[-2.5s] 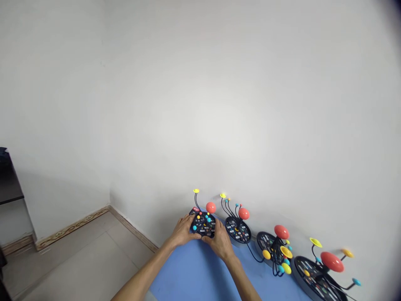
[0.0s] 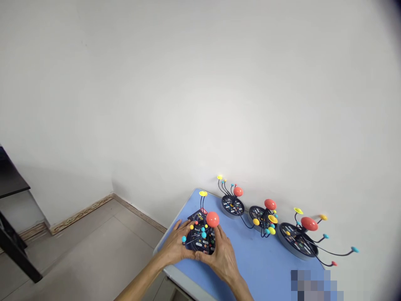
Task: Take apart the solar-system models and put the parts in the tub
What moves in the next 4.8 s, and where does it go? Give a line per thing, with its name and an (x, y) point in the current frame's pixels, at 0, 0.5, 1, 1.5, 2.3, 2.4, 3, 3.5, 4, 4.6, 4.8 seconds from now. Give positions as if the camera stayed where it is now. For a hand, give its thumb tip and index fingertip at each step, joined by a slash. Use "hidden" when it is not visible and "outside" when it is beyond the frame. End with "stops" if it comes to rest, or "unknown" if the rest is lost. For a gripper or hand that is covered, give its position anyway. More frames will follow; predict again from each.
solar-system model with black round base: (204, 240) (205, 239) (205, 237) (207, 236) (221, 239) (225, 243) (235, 263) (233, 266) (233, 266) (238, 265) (240, 264)
clear round plastic tub: (200, 250) (199, 247) (198, 245) (198, 241) (204, 238) (204, 239) (197, 236) stops
red sun half-shell: (212, 218) (213, 217) (213, 215) (218, 214) (233, 219) (238, 224) (247, 241) (242, 242) (239, 242) (246, 245) (248, 244)
left hand: (200, 261)/(197, 222) (198, 262)/(198, 221) (199, 257)/(198, 219) (200, 259)/(199, 215) (204, 266)/(201, 218) (205, 264)/(202, 219) (189, 249)/(191, 217) (187, 248)/(187, 218) unknown
right hand: (196, 251)/(209, 221) (199, 249)/(210, 222) (200, 248)/(210, 219) (203, 246)/(212, 217) (216, 250)/(228, 224) (220, 254)/(233, 228) (231, 277)/(243, 245) (230, 283)/(240, 247) (229, 287)/(238, 248) (235, 289)/(241, 245) (237, 286)/(243, 245)

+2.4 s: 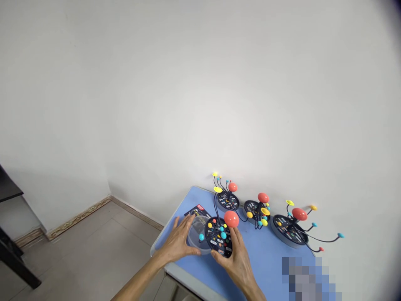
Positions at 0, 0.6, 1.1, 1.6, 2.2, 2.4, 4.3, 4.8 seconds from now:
solar-system model with black round base: (220, 237) (229, 255) (227, 258) (227, 257) (232, 256) (234, 255) (238, 256) (241, 259)
red sun half-shell: (232, 217) (240, 233) (235, 235) (232, 235) (239, 237) (241, 236) (243, 237) (241, 234)
left hand: (200, 257)/(198, 215) (185, 245)/(186, 214) (183, 244)/(183, 215) unknown
right hand: (215, 248)/(227, 222) (226, 268)/(237, 237) (226, 274)/(235, 240) (224, 278)/(233, 241) (230, 279)/(236, 238) (232, 276)/(237, 238) (253, 236)/(248, 232) (240, 236)/(240, 239)

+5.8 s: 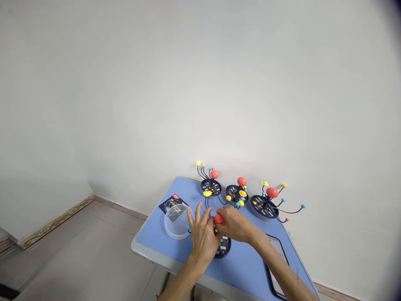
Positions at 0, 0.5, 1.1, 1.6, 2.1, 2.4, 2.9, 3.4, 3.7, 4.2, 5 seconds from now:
solar-system model with black round base: (219, 242) (219, 241) (219, 240) (218, 240) (214, 238) (214, 240) (214, 240) stops
left hand: (218, 224)/(219, 220) (210, 226)/(218, 232) (213, 225)/(218, 231) (215, 227)/(213, 215) (213, 247)/(218, 241) (214, 233)/(215, 235) (212, 232)/(214, 234) stops
right hand: (222, 223)/(223, 226) (222, 226)/(219, 224) (223, 226)/(220, 223) (221, 222)/(223, 222) (220, 222)/(220, 222) (221, 223)/(220, 226) (222, 226)/(222, 228) (216, 226)/(218, 225) (221, 229)/(215, 224) stops

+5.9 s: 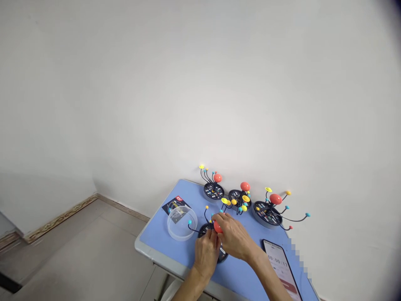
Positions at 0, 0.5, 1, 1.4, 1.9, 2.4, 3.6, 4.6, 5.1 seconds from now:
red sun half-shell: (217, 227) (218, 224) (219, 222) (219, 222) (221, 225) (224, 214) (174, 213) (173, 208) (171, 208)
left hand: (213, 233)/(218, 235) (214, 234)/(218, 237) (215, 233)/(217, 235) (216, 232)/(217, 233) (217, 234)/(219, 237) (220, 234)/(219, 237) (177, 219)/(176, 206) (175, 212)/(174, 204) (176, 212)/(174, 207)
right hand: (225, 236)/(214, 228) (221, 229)/(219, 229) (219, 226)/(220, 229) (219, 227)/(219, 229) (219, 228)/(215, 221) (220, 218)/(216, 208) (172, 218)/(173, 219) (174, 211)/(173, 213) (173, 210)/(172, 214)

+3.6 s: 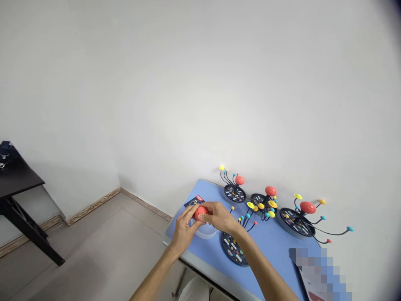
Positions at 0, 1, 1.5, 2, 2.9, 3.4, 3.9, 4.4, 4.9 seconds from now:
red sun half-shell: (198, 216) (196, 209) stops
left hand: (204, 218)/(202, 205) (201, 211)/(199, 203) (202, 211)/(199, 206) (200, 213)/(199, 202) (200, 213)/(201, 202) (200, 212)/(201, 204) (199, 212)/(198, 203) (199, 205)/(201, 209) (198, 204)/(199, 208)
right hand: (200, 217)/(200, 218) (199, 209)/(199, 211) (199, 209)/(198, 213) (199, 209)/(198, 212) stops

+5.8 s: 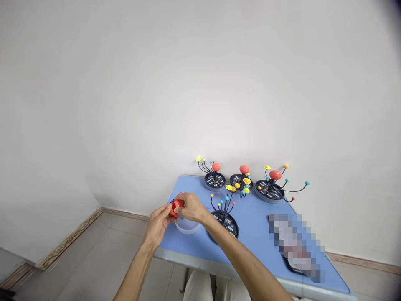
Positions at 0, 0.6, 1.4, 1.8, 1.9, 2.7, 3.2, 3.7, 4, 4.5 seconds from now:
solar-system model with black round base: (222, 227) (222, 227) (222, 227) (222, 228) (222, 228) (223, 232) (227, 238) (223, 242) stops
red sun half-shell: (180, 204) (184, 209) (191, 217) stops
red sun half-shell: (174, 210) (181, 214) (180, 219) (180, 219) (180, 219) (180, 219) (180, 219) (180, 219) (180, 219) hidden
left hand: (174, 205)/(177, 207) (178, 215)/(183, 210) (200, 233)/(202, 227) (226, 233)/(229, 225) (225, 229)/(225, 220) (222, 222)/(221, 222) (227, 229)/(227, 229) (207, 248)/(209, 245) (203, 192)/(207, 193) unknown
right hand: (176, 209)/(176, 210) (186, 216)/(182, 213) (237, 192)/(234, 197) (243, 201)/(238, 200) (242, 202)/(236, 201) (234, 211)/(237, 219) (234, 214)/(238, 222) (243, 202)/(240, 205) (235, 186)/(228, 188) (227, 196)/(225, 195)

